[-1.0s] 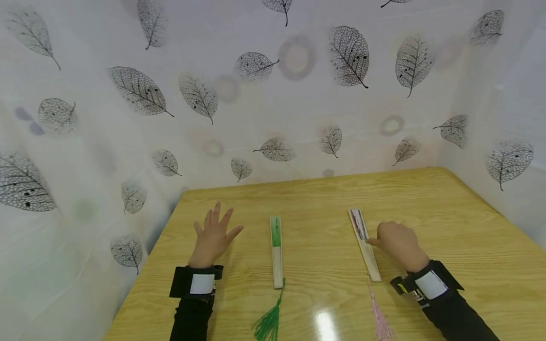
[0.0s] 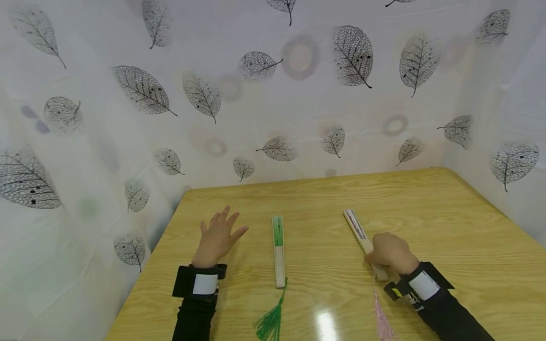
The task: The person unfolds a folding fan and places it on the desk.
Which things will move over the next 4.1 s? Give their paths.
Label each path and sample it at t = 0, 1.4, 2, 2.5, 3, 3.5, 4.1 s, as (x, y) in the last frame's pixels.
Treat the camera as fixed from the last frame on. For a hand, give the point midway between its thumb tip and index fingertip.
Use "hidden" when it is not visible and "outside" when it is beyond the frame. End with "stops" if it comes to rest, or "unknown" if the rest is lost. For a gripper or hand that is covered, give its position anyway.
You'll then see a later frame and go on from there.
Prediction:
white floral folding fan with pink tassel: (365, 243) (313, 214) (316, 213) (320, 214) (321, 213) stops
left hand: (242, 221) (313, 219) (315, 217) stops
right hand: (373, 258) (318, 221) (321, 219) (318, 222) (320, 221) stops

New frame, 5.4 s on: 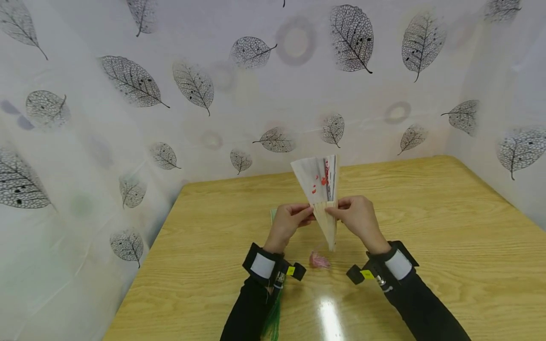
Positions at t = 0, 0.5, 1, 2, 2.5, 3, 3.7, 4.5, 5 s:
white floral folding fan with pink tassel: (322, 196) (322, 196) (323, 191) (324, 183) (325, 181) (326, 181) (328, 179) stops
left hand: (314, 207) (314, 207) (312, 207) (307, 204) (307, 204) (309, 204) (308, 203) stops
right hand: (330, 210) (331, 209) (336, 205) (341, 201) (342, 199) (344, 198) (346, 197) (345, 194) (347, 192)

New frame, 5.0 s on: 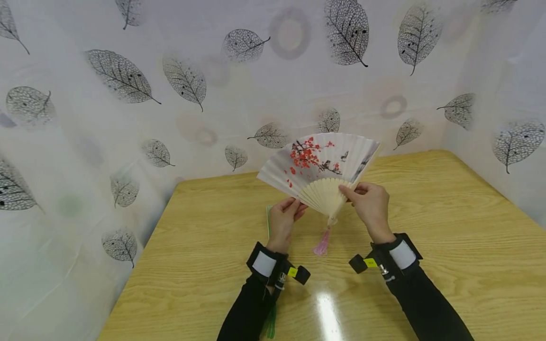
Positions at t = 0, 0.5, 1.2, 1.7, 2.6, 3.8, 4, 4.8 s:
white floral folding fan with pink tassel: (323, 171) (324, 167) (321, 168) (320, 166) (319, 164) (316, 161) stops
left hand: (300, 199) (298, 198) (295, 197) (293, 197) (291, 196) (287, 195) stops

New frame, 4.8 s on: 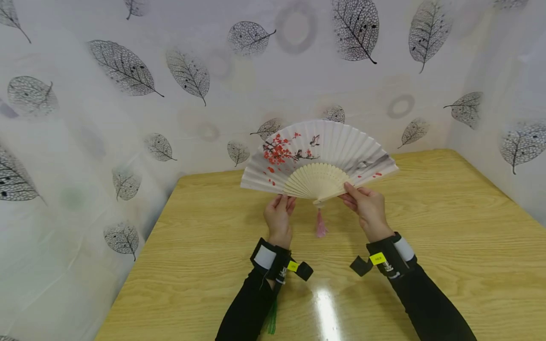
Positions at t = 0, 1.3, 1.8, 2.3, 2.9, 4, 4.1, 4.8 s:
white floral folding fan with pink tassel: (319, 159) (372, 181) (385, 189) (382, 190) stops
green folding fan with green tassel: (272, 317) (272, 317) (272, 317) (272, 317) (272, 317) (275, 234) (281, 227) (296, 194)
left hand: (287, 193) (354, 195) (363, 204) (346, 196) (251, 187) (246, 187) (250, 189) (294, 201)
right hand: (345, 185) (413, 192) (417, 201) (432, 186) (303, 211) (278, 248) (283, 241) (296, 220)

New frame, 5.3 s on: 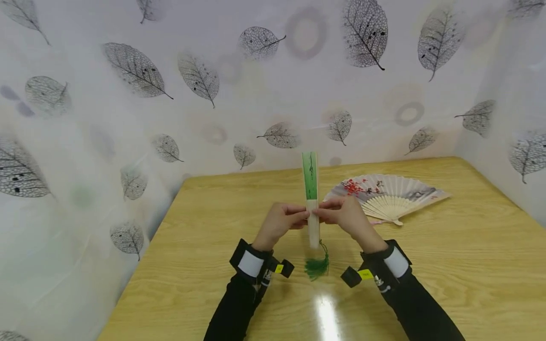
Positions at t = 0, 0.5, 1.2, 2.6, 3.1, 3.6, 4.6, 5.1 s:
green folding fan with green tassel: (311, 202) (314, 204) (317, 197) (315, 183) (316, 179) (316, 174) (316, 172) (316, 170)
left hand: (309, 211) (313, 213) (313, 212) (309, 210) (307, 207) (303, 204) (302, 201) (299, 201)
right hand: (316, 209) (317, 210) (321, 209) (333, 199) (335, 195) (336, 193) stops

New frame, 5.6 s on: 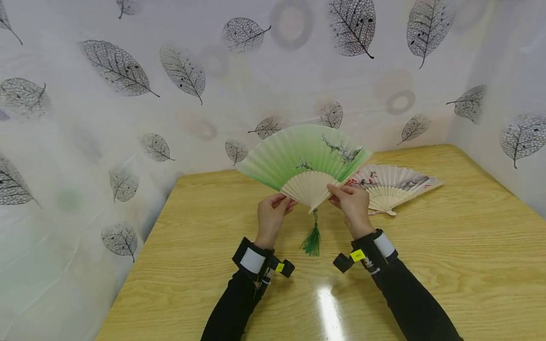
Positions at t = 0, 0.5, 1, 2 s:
green folding fan with green tassel: (307, 165) (306, 162) (305, 159) (299, 156)
left hand: (291, 196) (288, 195) (283, 193) (274, 192)

